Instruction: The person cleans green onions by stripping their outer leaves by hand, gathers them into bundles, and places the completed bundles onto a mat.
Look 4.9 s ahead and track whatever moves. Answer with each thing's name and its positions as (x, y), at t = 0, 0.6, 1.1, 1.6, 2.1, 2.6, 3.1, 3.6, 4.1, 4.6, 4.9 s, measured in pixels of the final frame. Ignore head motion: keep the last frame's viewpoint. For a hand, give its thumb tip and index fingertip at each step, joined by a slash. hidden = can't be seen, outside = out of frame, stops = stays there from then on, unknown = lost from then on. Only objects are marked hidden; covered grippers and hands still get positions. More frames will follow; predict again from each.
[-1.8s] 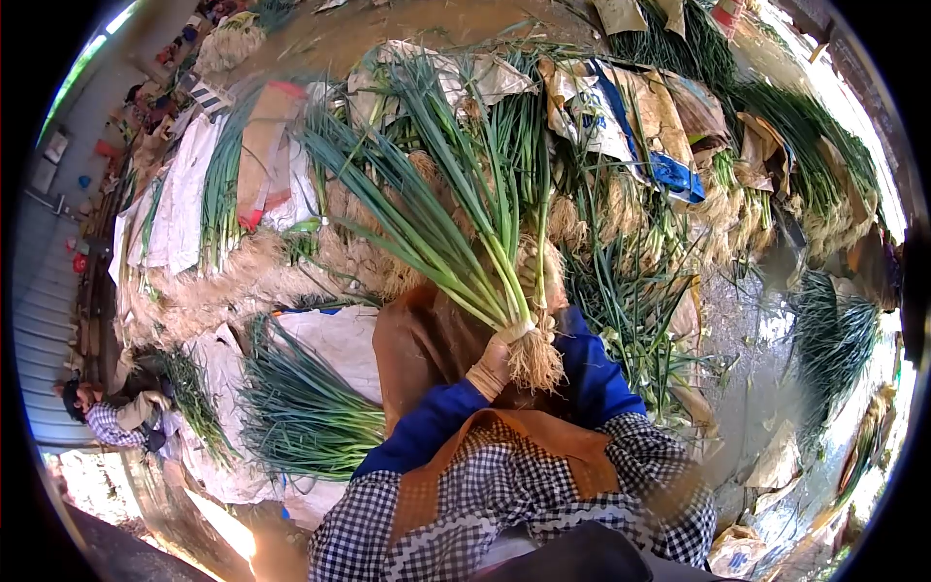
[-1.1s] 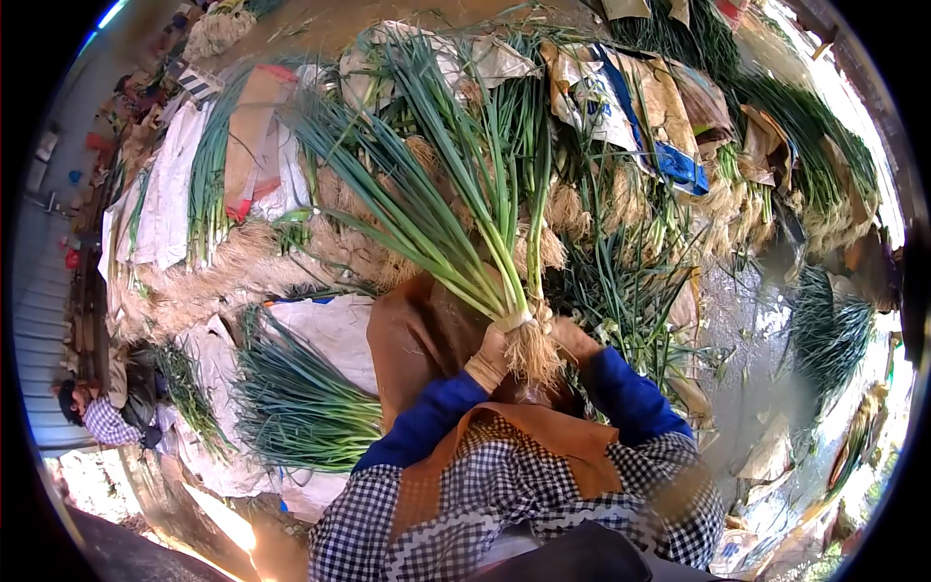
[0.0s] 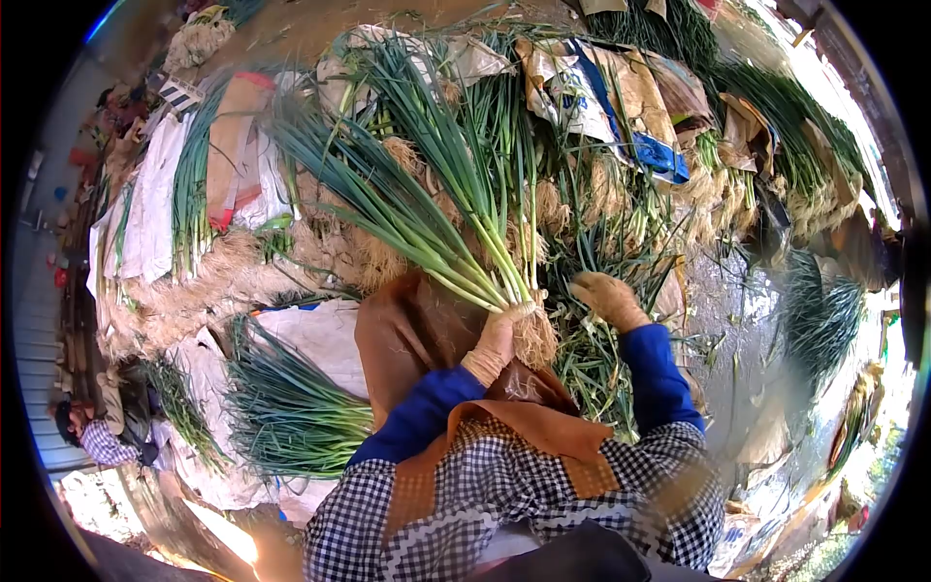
large bunch of green onions: (444, 221) (425, 201) (411, 195) (441, 227) (447, 233) (454, 230) (465, 233) (448, 230) (452, 239) stops
left hand: (527, 301)/(535, 295) (480, 290)/(487, 261) (451, 285)/(470, 255) (514, 317)/(525, 306) (530, 322)/(544, 313) (521, 319)/(535, 316) (537, 323)/(544, 316) (509, 331)/(522, 326) stops
right hand: (574, 289)/(581, 287) (502, 209)/(505, 219) (543, 186)/(539, 182) (555, 324)/(540, 305) (561, 265)/(547, 274) (629, 336)/(631, 341) (537, 384)/(544, 382) (569, 269)/(545, 281) (526, 311)/(531, 318) (544, 280)/(548, 287) (530, 297)/(542, 302)

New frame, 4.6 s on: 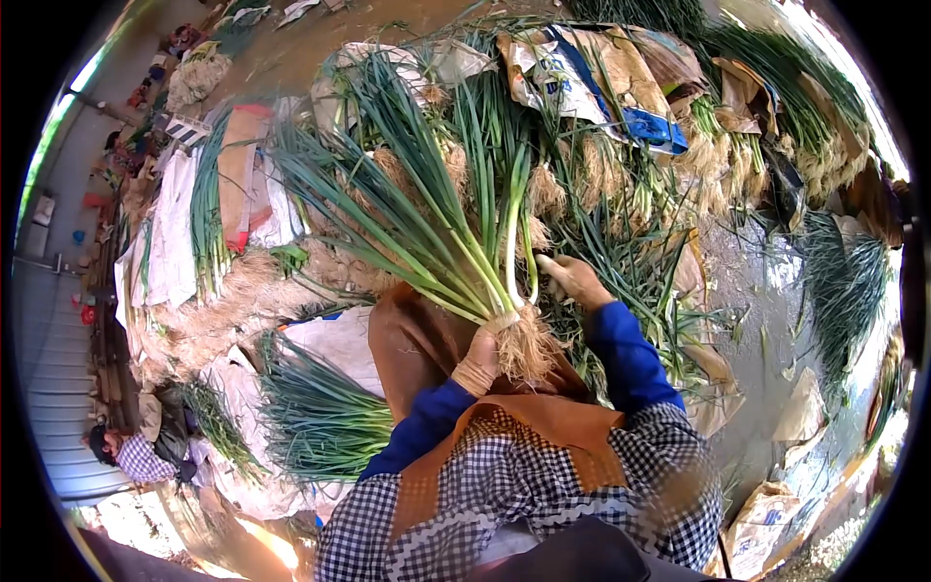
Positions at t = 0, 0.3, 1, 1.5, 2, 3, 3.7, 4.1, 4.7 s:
large bunch of green onions: (448, 236) (448, 235) (351, 240) (427, 251) (428, 256) (431, 250) (426, 252) stops
left hand: (513, 315)/(525, 307) (517, 314)/(529, 310) (376, 360)/(421, 299) (499, 323)/(516, 310) (520, 314)/(528, 305) (494, 311)/(514, 299) (483, 313)/(508, 297) (464, 303)/(489, 290) (486, 295)/(500, 283)
right hand: (545, 266)/(553, 273) (530, 283)/(545, 287) (519, 213)/(533, 204) (558, 302)/(539, 299) (527, 249)/(542, 253) (524, 227)/(510, 229) (606, 310)/(616, 309) (543, 332)/(549, 335) (564, 355)/(554, 359)

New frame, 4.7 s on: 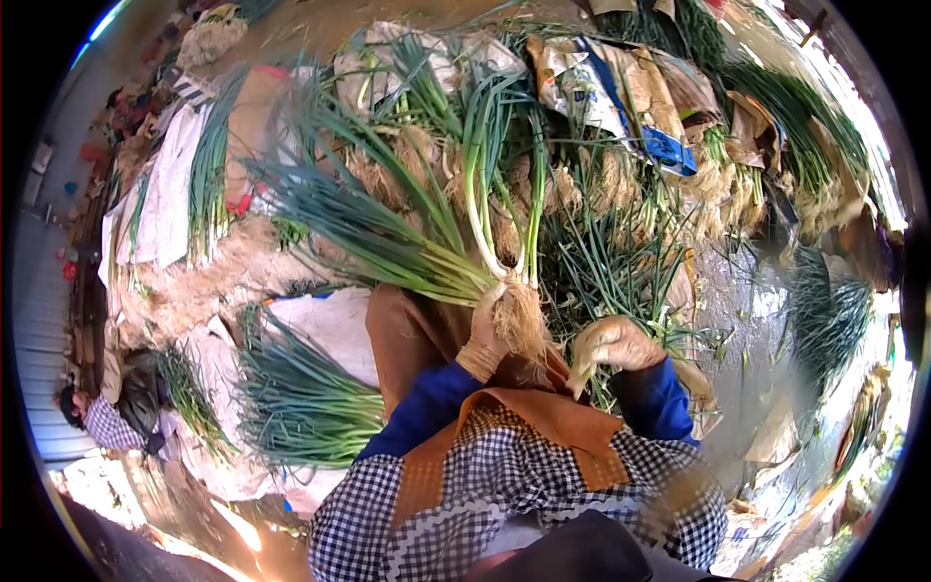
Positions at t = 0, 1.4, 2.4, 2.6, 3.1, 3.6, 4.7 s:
large bunch of green onions: (439, 233) (246, 382) (322, 428) (333, 422) (316, 414) (316, 414) hidden
left hand: (501, 286)/(515, 277) (213, 460)/(226, 424) (379, 451)/(383, 440) (393, 452)/(398, 446) (347, 456)/(340, 456) (299, 444)/(300, 440) (519, 235)/(539, 236)
right hand: (581, 351)/(570, 354) (319, 286)/(273, 304) (344, 246)/(349, 247) (428, 203)/(421, 207) (580, 216)/(571, 216) (593, 236)/(580, 238) (544, 258)/(553, 242)

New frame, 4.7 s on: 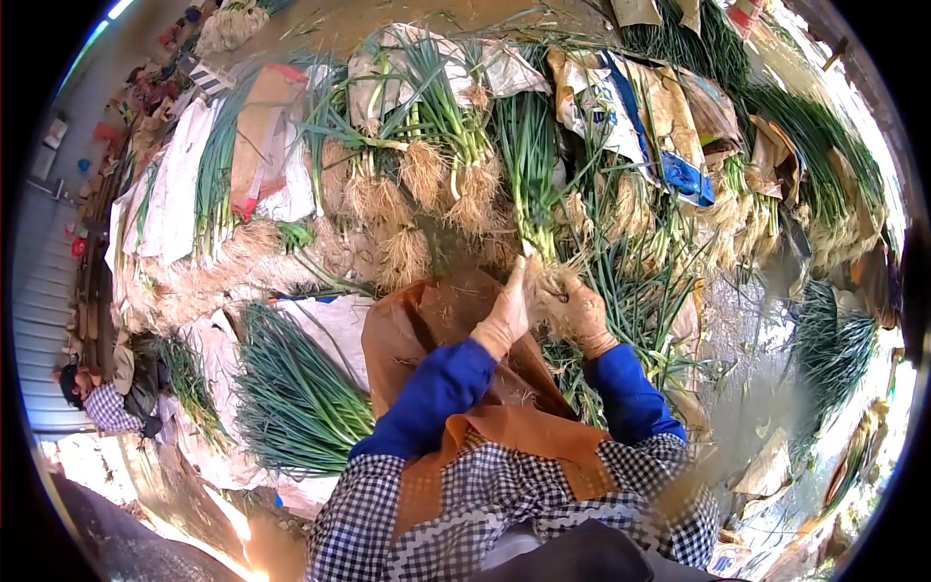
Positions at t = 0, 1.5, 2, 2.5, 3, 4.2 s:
small bunch of green onions: (535, 211) (564, 231) (548, 244) (533, 240) (504, 222) (497, 223)
left hand: (521, 263)/(543, 263) (565, 323)/(569, 316) (545, 311)/(552, 308) (530, 316)/(541, 309) (496, 306)/(504, 299) (534, 297)/(530, 296)
right hand: (545, 289)/(556, 272) (571, 269)/(555, 270) (647, 334)/(653, 332) (551, 281)/(547, 296) (532, 301)/(537, 297) (541, 271)/(536, 279)

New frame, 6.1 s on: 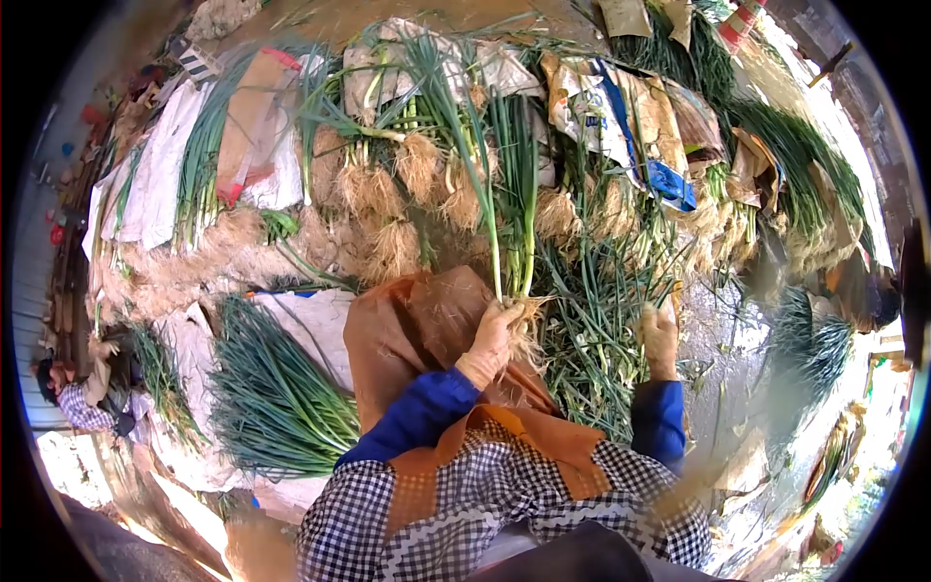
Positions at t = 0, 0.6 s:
right hand: (624, 314)/(630, 324) (546, 245)/(526, 258)

